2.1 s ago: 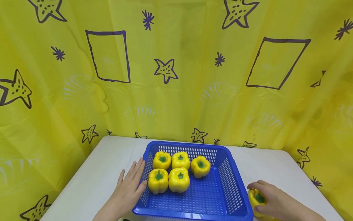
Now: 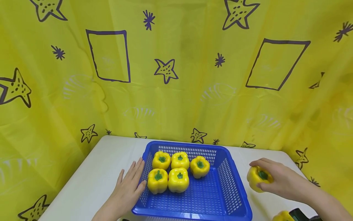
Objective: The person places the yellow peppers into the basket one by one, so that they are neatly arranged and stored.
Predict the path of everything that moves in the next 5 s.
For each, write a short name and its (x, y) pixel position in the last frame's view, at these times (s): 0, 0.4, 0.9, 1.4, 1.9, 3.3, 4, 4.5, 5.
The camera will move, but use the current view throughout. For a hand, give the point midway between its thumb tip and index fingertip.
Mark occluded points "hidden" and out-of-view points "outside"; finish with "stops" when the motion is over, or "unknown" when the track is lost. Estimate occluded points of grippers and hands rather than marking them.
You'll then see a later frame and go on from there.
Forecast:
yellow bell pepper: (259, 179) (255, 175) (248, 171) (240, 170) (229, 171) (206, 181) (201, 185) (204, 194) (203, 194)
right hand: (255, 177) (252, 174) (244, 170) (236, 169) (226, 170) (204, 182) (201, 185) (202, 191) (205, 198)

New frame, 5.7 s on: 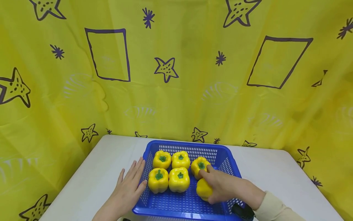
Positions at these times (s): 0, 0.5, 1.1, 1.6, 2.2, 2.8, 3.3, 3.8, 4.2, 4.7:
right hand: (207, 192) (203, 190) (202, 191) (201, 190) (212, 183) (227, 180) (242, 183) (251, 190) (259, 195) (269, 204)

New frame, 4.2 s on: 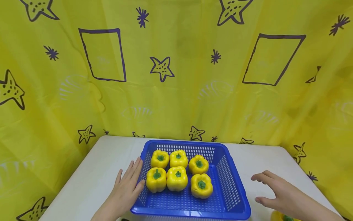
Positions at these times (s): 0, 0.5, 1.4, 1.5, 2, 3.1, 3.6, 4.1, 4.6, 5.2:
yellow bell pepper: (283, 217) (283, 217) (281, 217) (280, 216) (273, 209) (262, 177) (252, 167) (237, 162) (226, 161) (219, 165)
right hand: (256, 191) (266, 200) outside outside (267, 212) (258, 177) (247, 169) (234, 163) (223, 161) (216, 165)

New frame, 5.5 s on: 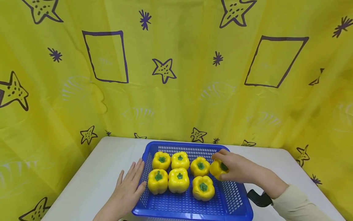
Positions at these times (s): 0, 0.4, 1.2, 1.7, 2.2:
yellow bell pepper: (220, 169) (218, 172) (215, 174) stops
right hand: (217, 169) (216, 174) (213, 176) (211, 173) (212, 174)

